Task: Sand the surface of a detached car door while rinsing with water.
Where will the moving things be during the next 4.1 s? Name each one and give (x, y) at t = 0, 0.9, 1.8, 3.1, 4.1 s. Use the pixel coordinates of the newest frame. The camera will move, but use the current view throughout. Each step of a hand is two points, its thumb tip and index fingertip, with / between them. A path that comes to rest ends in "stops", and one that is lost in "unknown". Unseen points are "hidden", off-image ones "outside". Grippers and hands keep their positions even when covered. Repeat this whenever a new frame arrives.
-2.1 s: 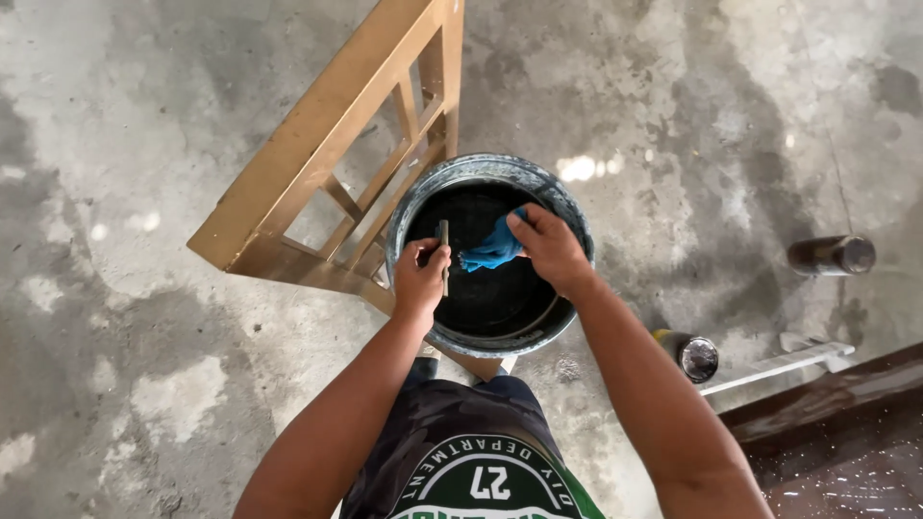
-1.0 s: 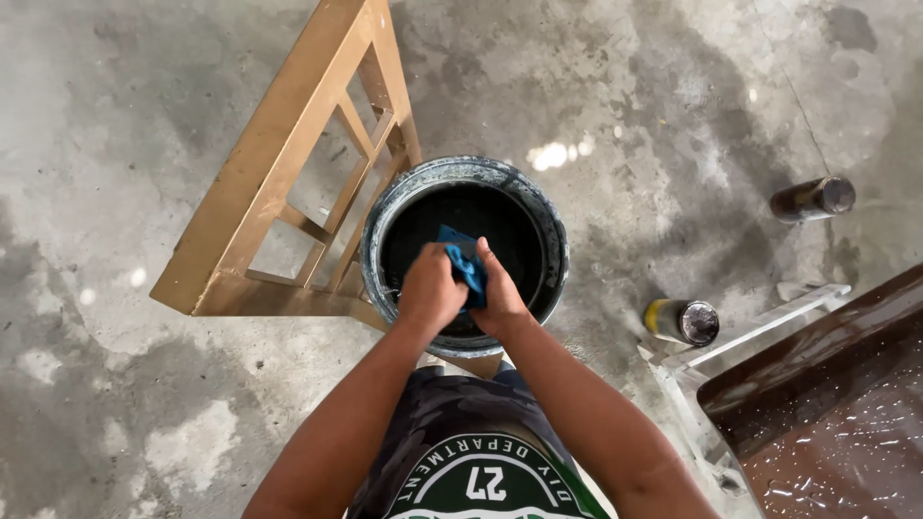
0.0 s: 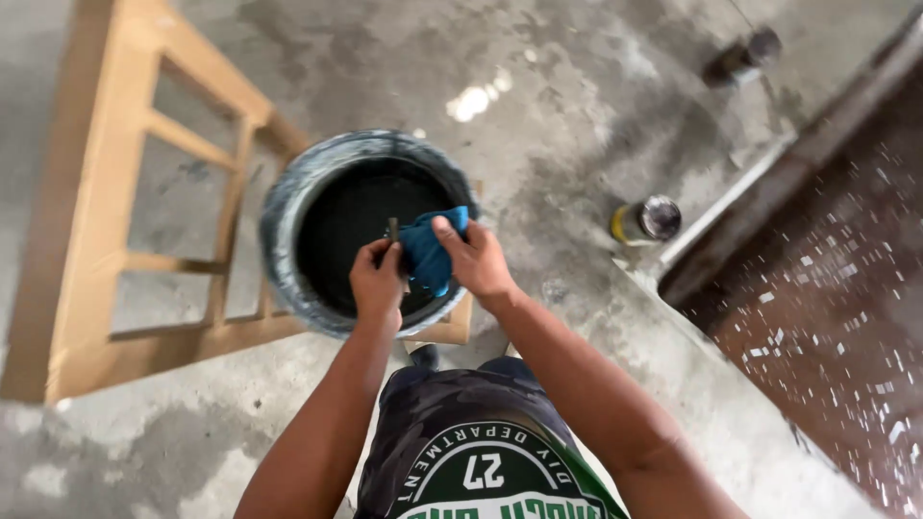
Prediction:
blue cloth: (430, 248) (793, 333) (772, 253) (754, 334) (793, 256)
gray-blue sanding block: (392, 239) (704, 303) (739, 158) (878, 139) outside
left hand: (397, 245)/(395, 244) (713, 300)/(707, 296) (738, 162)/(734, 159) (877, 136)/(873, 139) outside
right hand: (439, 222)/(434, 235) (793, 372)/(835, 381) (750, 240)/(781, 247) (749, 309)/(759, 346) (791, 239)/(801, 271)

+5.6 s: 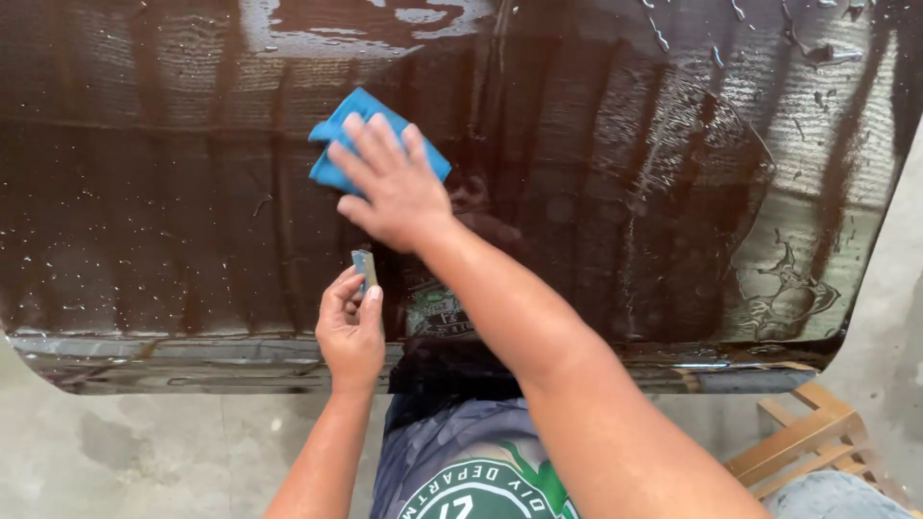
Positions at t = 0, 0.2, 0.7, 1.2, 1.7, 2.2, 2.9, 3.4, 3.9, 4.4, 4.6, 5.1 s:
blue cloth: (372, 144) (400, 228) (640, 38) (415, 221) (632, 108) (585, 176) (704, 136) stops
gray-blue sanding block: (365, 274) (364, 272) (376, 285) (374, 281) (451, 266) (456, 239) (528, 148) (540, 69) (581, 40) (621, 92) (621, 161) (612, 85)
left hand: (375, 292)/(364, 278) (375, 292)/(363, 276) (388, 303)/(377, 287) (384, 297)/(373, 283) (461, 279)/(449, 261) (466, 254)/(454, 236) (517, 171)/(523, 161) (533, 94)/(538, 92) (574, 73)/(582, 63) (601, 125)/(611, 103) (586, 183)/(584, 179) (591, 115)/(600, 107)
right hand: (344, 206)/(337, 146) (387, 285)/(364, 239) (576, 55)/(635, 1) (404, 272)/(384, 227) (573, 125)/(627, 82) (553, 222)/(553, 179) (649, 136)/(710, 103) (652, 135)/(711, 105) (659, 134)/(715, 104) (665, 135)/(713, 106) stops

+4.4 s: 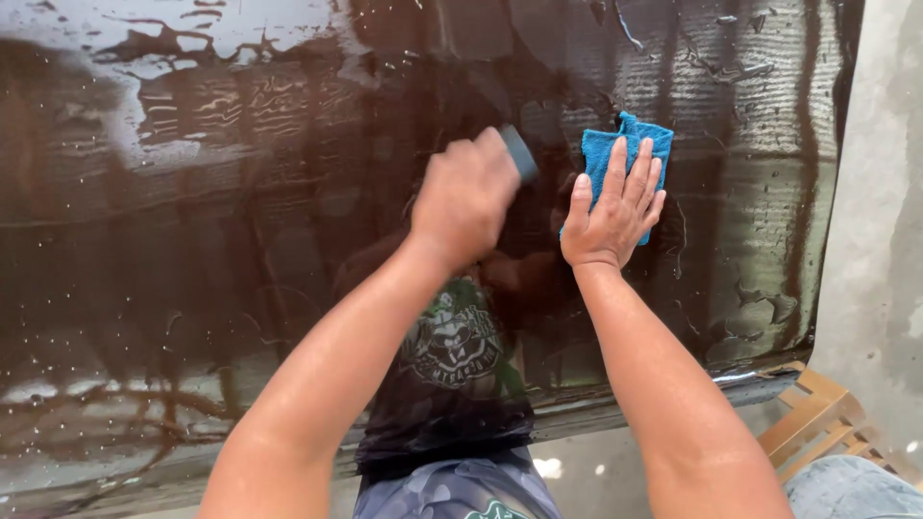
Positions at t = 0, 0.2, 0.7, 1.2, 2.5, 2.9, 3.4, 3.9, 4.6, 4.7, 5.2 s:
blue cloth: (625, 173) (623, 175) (625, 173) (625, 172) (628, 171) (625, 174) (363, 121) (547, 172) (623, 173) stops
gray-blue sanding block: (513, 156) (533, 218) (503, 149) (474, 76) (362, 165) (364, 215) (281, 327) (296, 285) (305, 190) (430, 235) (507, 298)
left hand: (501, 190)/(506, 169) (503, 245)/(500, 242) (489, 181)/(496, 173) (476, 111)/(478, 88) (373, 194)/(371, 182) (371, 246)/(369, 229) (300, 344)/(280, 324) (309, 302)/(290, 281) (319, 211)/(308, 196) (427, 264)/(426, 261) (472, 293)/(473, 288)
right hand: (579, 179)/(622, 142) (582, 180)/(624, 142) (583, 181)/(626, 144) (590, 178)/(627, 142) (582, 177)/(628, 140) (578, 180)/(626, 142) (322, 177)/(330, 102) (511, 197)/(544, 150) (574, 172)/(631, 142) stops

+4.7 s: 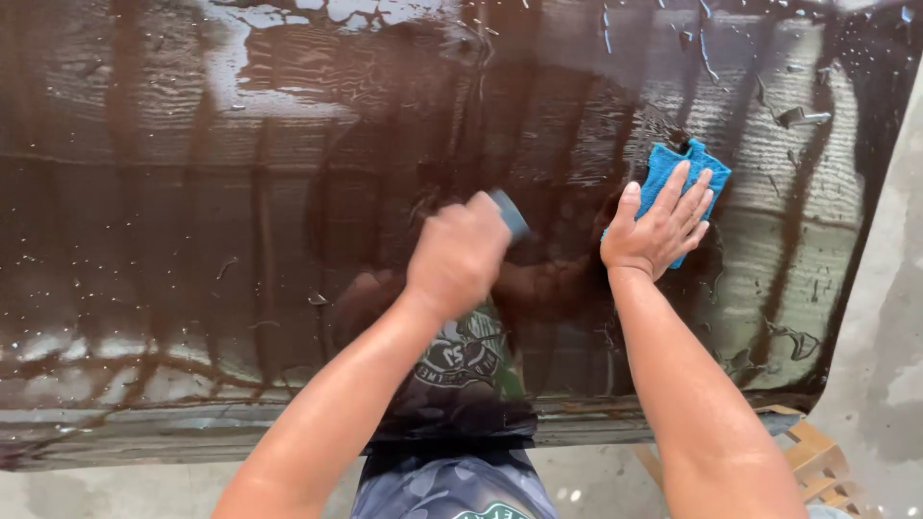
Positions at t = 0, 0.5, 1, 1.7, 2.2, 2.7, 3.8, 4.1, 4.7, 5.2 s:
blue cloth: (681, 192) (683, 195) (686, 194) (683, 191) (684, 192) (684, 191) (363, 274) (381, 211) (580, 222) (271, 233)
gray-blue sanding block: (505, 216) (564, 289) (529, 275) (398, 169) (489, 187) (494, 221) (493, 229) (524, 216) (673, 260) (631, 206)
left hand: (496, 245)/(496, 241) (529, 280)/(532, 276) (506, 294)/(522, 277) (405, 191)/(401, 189) (497, 225)/(491, 184) (496, 274)/(482, 221) (418, 297)/(372, 251) (447, 230)/(412, 180) (611, 286)/(637, 234) (341, 232)/(289, 190)
right hand: (633, 185)/(691, 164) (633, 188)/(690, 166) (633, 186)/(692, 164) (633, 184)/(692, 162) (635, 184)/(694, 162) (635, 185)/(693, 162) (442, 273)/(459, 241) (513, 248)/(509, 228) (650, 275)/(664, 259) (616, 229)/(632, 202)

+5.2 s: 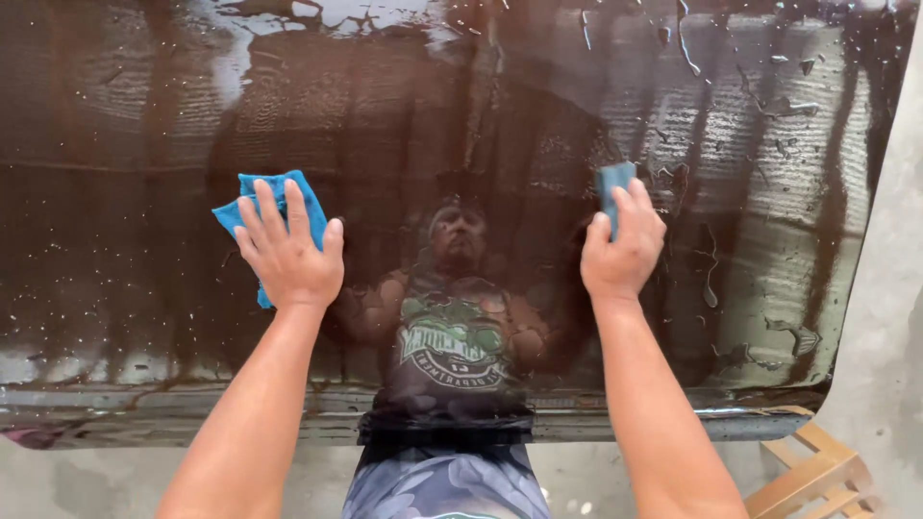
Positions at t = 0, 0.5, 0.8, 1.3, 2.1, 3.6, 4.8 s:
blue cloth: (271, 223) (266, 193) (253, 179) (256, 147) (259, 148) (263, 153) (306, 121)
gray-blue sanding block: (617, 193) (525, 157) (387, 252) (362, 238) (335, 153) (344, 164) (451, 140)
left hand: (337, 223)/(289, 184) (338, 203)/(288, 154) (327, 182)/(274, 135) (331, 174)/(286, 111) (320, 174)/(289, 115) (319, 178)/(293, 118) (363, 146)/(322, 83)
right hand: (604, 217)/(618, 189) (526, 179)/(519, 179) (423, 248)/(408, 238) (392, 258)/(375, 248) (360, 184)/(338, 163) (361, 193)/(336, 180) (452, 191)/(441, 168)

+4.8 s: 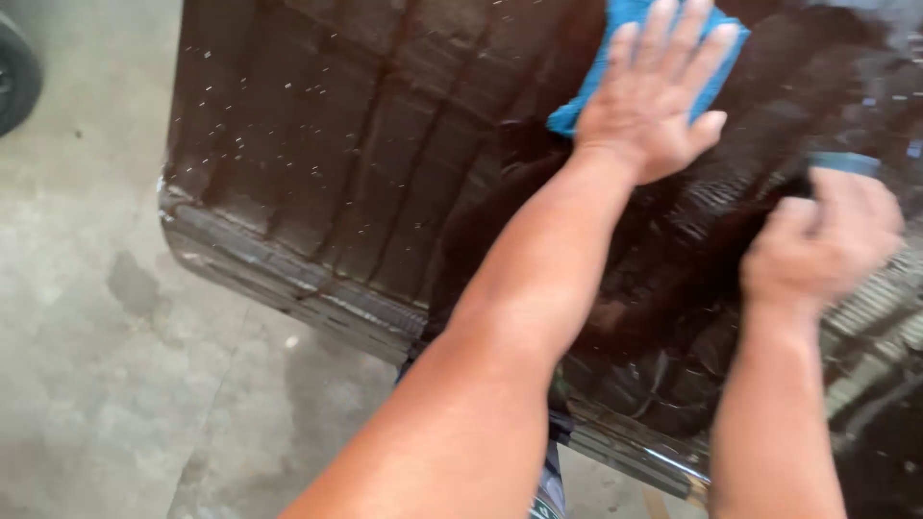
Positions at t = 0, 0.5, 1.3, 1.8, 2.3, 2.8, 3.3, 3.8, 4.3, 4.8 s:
blue cloth: (660, 61) (603, 98) (668, 72) (646, 110) (585, 120) (588, 121) (584, 119) (581, 125) (584, 126) (761, 210)
gray-blue sanding block: (842, 169) (808, 149) (756, 119) (857, 137) outside outside outside outside outside (911, 269)
left hand: (710, 121)/(719, 27) (646, 136)/(660, 129) (726, 119)/(742, 33) (668, 169)/(704, 94) (629, 162)/(630, 88) (632, 164)/(631, 88) (626, 168)/(630, 92) (626, 167)/(628, 90) (629, 169)/(630, 90) (778, 292)/(820, 221)

